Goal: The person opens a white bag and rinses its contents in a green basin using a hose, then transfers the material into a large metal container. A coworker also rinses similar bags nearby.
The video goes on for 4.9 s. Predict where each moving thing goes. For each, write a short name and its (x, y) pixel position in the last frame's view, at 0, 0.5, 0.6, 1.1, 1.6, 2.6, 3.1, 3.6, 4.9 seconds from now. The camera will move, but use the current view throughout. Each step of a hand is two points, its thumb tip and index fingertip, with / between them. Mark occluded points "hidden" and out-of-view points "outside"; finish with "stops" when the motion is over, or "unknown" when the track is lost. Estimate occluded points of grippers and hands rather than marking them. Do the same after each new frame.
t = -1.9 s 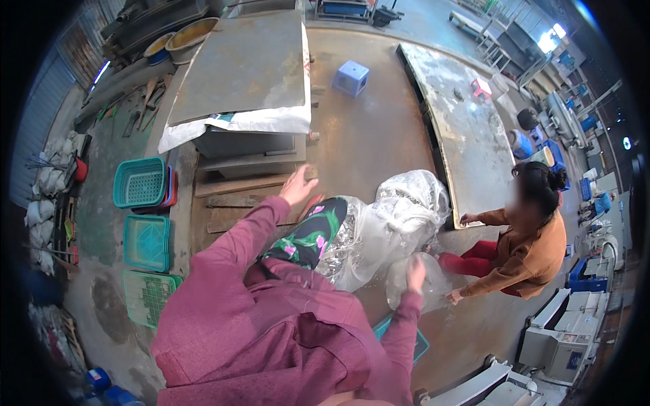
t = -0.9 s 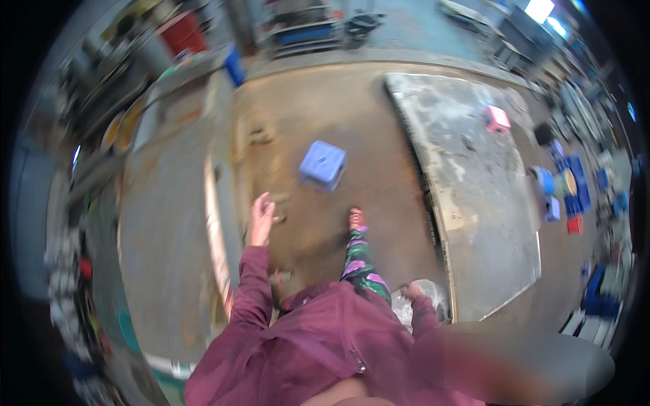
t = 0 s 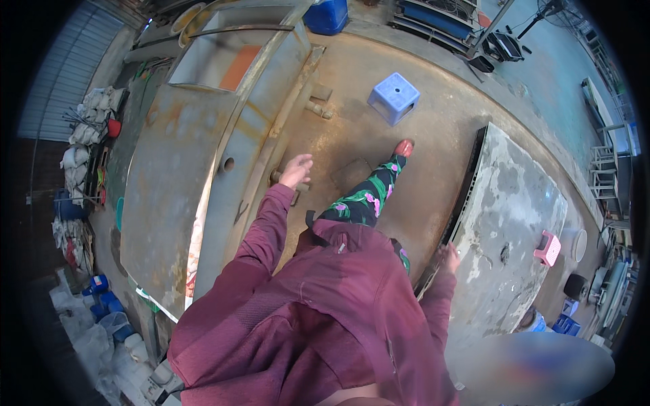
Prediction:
long flat rusty bar: (242, 28) (242, 28) (242, 28) (242, 28) (232, 43) outside (230, 1) (232, 1) (197, 32)
knotted whitish plastic bag of metal parts: (306, 373) (306, 373) (306, 373) (306, 373) (306, 373) (306, 373) (306, 373) (306, 373) (339, 72)
left hand: (310, 162)/(309, 156) (311, 83)/(304, 84) (275, 84)/(276, 86) (300, 106)/(308, 105) (385, 104)/(387, 106) (325, 93)/(327, 95) (350, 91)/(354, 100) (360, 142)/(364, 173) (347, 113)/(348, 119)
right hand: (449, 245)/(447, 242) (455, 166)/(454, 164) (441, 145)/(440, 144) (257, 30)/(266, 33) (251, 51)/(254, 50) outside (270, 4)/(271, 3) outside (262, 16)/(254, 18)

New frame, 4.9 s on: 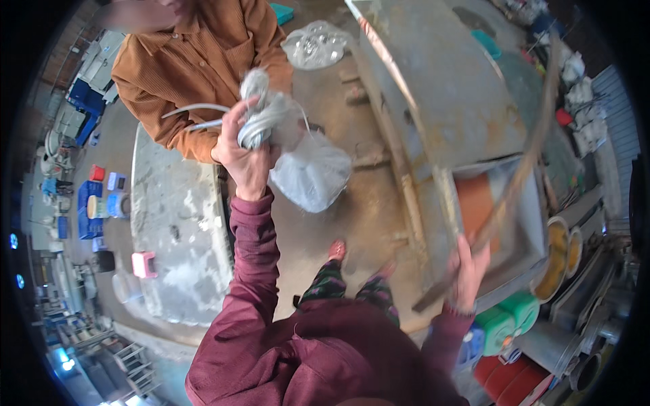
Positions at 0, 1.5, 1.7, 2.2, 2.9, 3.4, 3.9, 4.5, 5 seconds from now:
long flat rusty bar: (516, 183) hidden hidden (605, 259) (575, 236) (566, 243) (561, 242) (577, 276) (575, 300)
knotted whitish plastic bag of metal parts: (303, 162) (539, 240) (548, 238) (542, 233) (520, 232) (520, 243) (513, 239) (490, 264) (482, 276)

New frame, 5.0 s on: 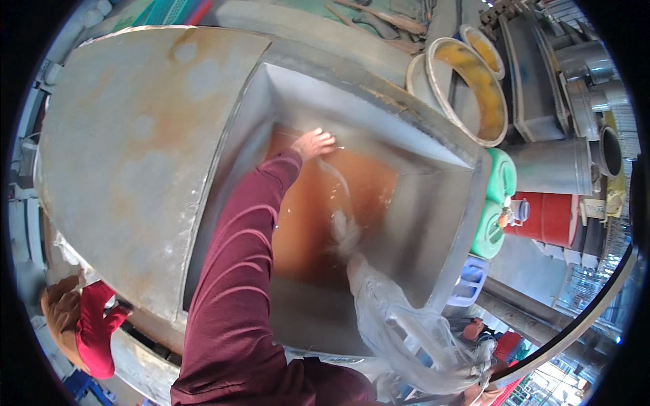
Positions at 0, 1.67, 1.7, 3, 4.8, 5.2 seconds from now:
long flat rusty bar: (579, 327) (430, 221) (449, 222) (440, 193) (521, 287) (499, 281)
knotted whitish plastic bag of metal parts: (381, 299) (355, 273) (360, 275) (372, 227) (374, 272) (358, 279)
left hand: (320, 149)/(325, 145) (404, 300)/(412, 271) (409, 299)/(419, 263) (373, 236)/(381, 212) (323, 243)/(329, 240) (291, 199)/(282, 217)
right hand: (459, 375)/(470, 371) (382, 286)/(380, 268) (392, 284)/(393, 266) (418, 226)/(430, 201) (457, 318)/(474, 290) (416, 346)/(431, 324)

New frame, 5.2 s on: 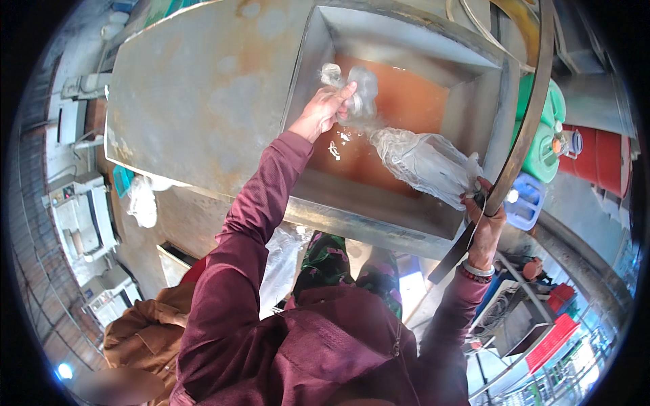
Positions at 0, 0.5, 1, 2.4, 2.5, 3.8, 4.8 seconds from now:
long flat rusty bar: (526, 137) (524, 154) (450, 108) (411, 139) (413, 127) (413, 124) (404, 185)
knotted whitish plastic bag of metal parts: (416, 157) (420, 158) (417, 133) (401, 98) (405, 93) (386, 72) (386, 72)
clear plastic bag of metal parts: (281, 264) (281, 264) (281, 264) (281, 264) (281, 264) (281, 264) (288, 277)
left hand: (352, 83)/(348, 98) (400, 104)/(399, 123) (430, 147)/(441, 139) (426, 103)/(401, 97) (433, 92)/(409, 85) (285, 293)/(271, 299) (257, 376)/(253, 372)
right hand: (466, 200)/(477, 181) (473, 199)/(484, 180) (445, 166)/(455, 133) (406, 259)/(411, 250) (402, 239)/(406, 233) (402, 145)/(418, 146) (252, 333)/(257, 325)

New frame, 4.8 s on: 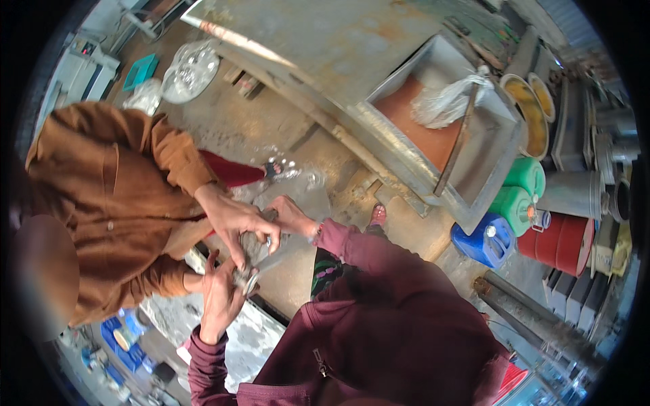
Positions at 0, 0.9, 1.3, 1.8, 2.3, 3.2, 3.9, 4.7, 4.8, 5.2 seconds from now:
long flat rusty bar: (460, 134) (460, 134) (460, 134) (466, 132) (460, 139) (460, 121) (464, 112) (465, 126) (468, 134) (458, 132)
clear plastic bag of metal parts: (289, 213) (538, 115) (487, 80) (447, 101) (419, 153) (449, 105) (439, 119) stops

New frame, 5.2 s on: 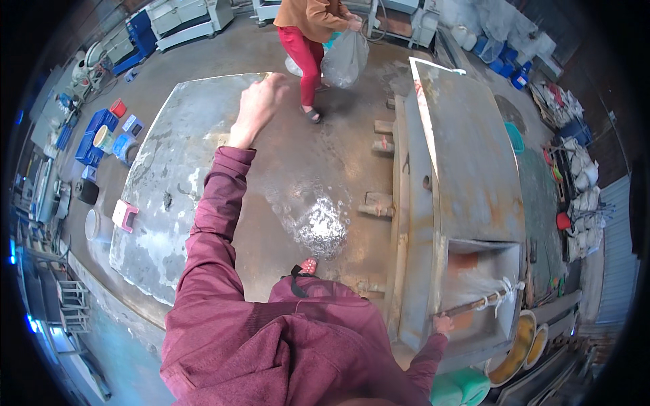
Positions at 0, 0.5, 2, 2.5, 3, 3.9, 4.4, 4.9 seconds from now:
long flat rusty bar: (475, 303) (483, 302) (483, 302) (483, 302) (483, 302) (483, 302) (491, 299) (483, 302)
clear plastic bag of metal parts: (345, 58) (345, 58) (515, 319) (538, 290) (518, 280) (473, 278) (467, 292) (467, 292)
small clear plastic bag of metal parts: hidden hidden (498, 274) (550, 275) (534, 255) (478, 262) (473, 270) (447, 283)
left hand: (287, 92)/(282, 82) (283, 77)/(267, 78) (519, 180)/(482, 216) (559, 249)/(550, 250) (540, 239)/(535, 240) (472, 260)/(470, 267) (460, 287)/(455, 274) (417, 320)/(420, 319)
right hand: (433, 317)/(442, 314) (419, 257)/(434, 246) (561, 241)/(555, 229) (583, 261)/(579, 262) (565, 255)/(563, 256) (484, 276)/(487, 275) (456, 315)/(445, 312) (467, 313)/(457, 311)

